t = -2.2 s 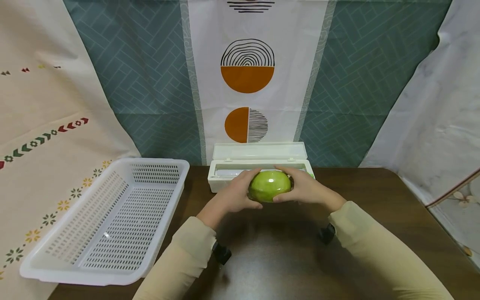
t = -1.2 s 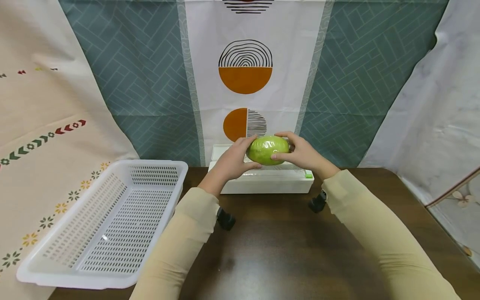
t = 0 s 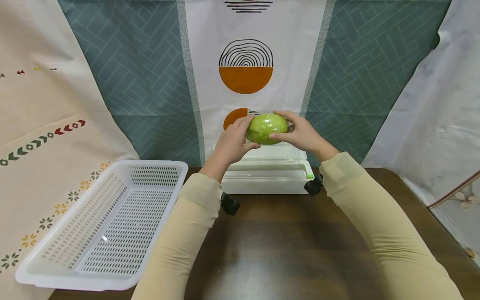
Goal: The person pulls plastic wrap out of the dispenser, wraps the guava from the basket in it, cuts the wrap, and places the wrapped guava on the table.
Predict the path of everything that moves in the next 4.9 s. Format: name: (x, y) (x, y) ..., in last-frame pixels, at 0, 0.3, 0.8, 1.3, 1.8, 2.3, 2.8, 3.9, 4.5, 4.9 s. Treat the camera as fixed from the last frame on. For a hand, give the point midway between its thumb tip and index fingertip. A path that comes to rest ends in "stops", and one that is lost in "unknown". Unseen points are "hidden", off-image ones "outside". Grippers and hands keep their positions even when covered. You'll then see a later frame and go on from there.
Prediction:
green guava: (268, 129) (268, 127) (268, 120) (271, 114) (271, 106) (273, 113) (275, 138) (275, 183) (274, 206) (273, 224)
clear plastic wrap sheet: (265, 154) (266, 153) (266, 150) (267, 148) (268, 145) (268, 148) (268, 164) (303, 202) (268, 188) (265, 199)
left hand: (255, 131) (256, 127) (256, 122) (256, 115) (257, 108) (258, 115) (262, 140) (264, 188) (264, 210) (264, 227)
right hand: (270, 123) (271, 120) (272, 113) (274, 106) (277, 98) (280, 102) (284, 130) (284, 177) (282, 199) (279, 216)

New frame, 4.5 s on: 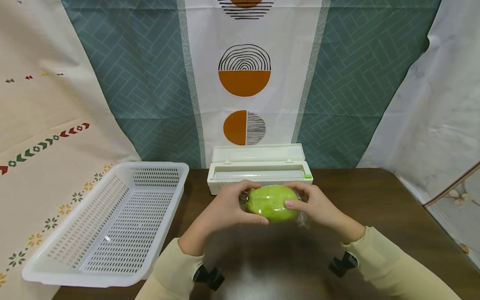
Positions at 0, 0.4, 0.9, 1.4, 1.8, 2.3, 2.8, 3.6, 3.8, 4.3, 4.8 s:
green guava: (272, 203) (272, 222) (270, 231) (269, 235) (269, 233) (268, 231) (269, 229) (269, 225) (269, 223) stops
clear plastic wrap sheet: (266, 186) (264, 197) (263, 203) (262, 203) (262, 202) (262, 202) (263, 201) stops
left hand: (263, 207) (263, 223) (262, 232) (262, 238) (260, 236) (260, 230) (263, 231) (264, 225) (263, 224) (262, 219) (263, 217)
right hand: (280, 197) (278, 214) (276, 222) (275, 225) (271, 232) (270, 232) (271, 228) (269, 223) (268, 221) (268, 218) (268, 216)

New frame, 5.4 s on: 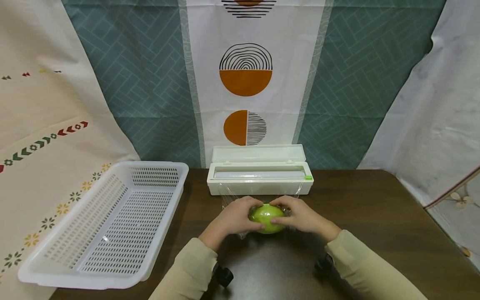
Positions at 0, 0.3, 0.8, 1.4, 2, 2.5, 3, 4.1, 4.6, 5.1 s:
green guava: (268, 218) (267, 218) (266, 214) (265, 211) (265, 207) (264, 205) (265, 204) (278, 203) stops
clear plastic wrap sheet: (263, 197) (263, 196) (262, 193) (262, 191) (263, 191) (263, 189) (263, 189) (253, 201) stops
left hand: (262, 217) (262, 216) (261, 214) (260, 210) (260, 207) (261, 206) (260, 204) (281, 192) (293, 185) (301, 179)
right hand: (268, 214) (268, 212) (267, 211) (267, 209) (267, 206) (267, 206) (267, 203) (301, 189) (311, 184) (311, 183)

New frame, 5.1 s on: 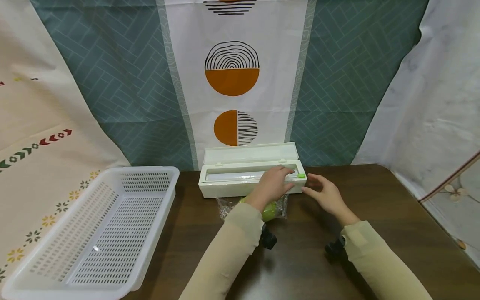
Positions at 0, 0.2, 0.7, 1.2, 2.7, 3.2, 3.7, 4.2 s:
small green slide cutter: (301, 176) (301, 176) (302, 175) (301, 176) (298, 176) (292, 177) stops
right hand: (304, 181) (303, 181) (303, 182) (297, 178) (296, 178) stops

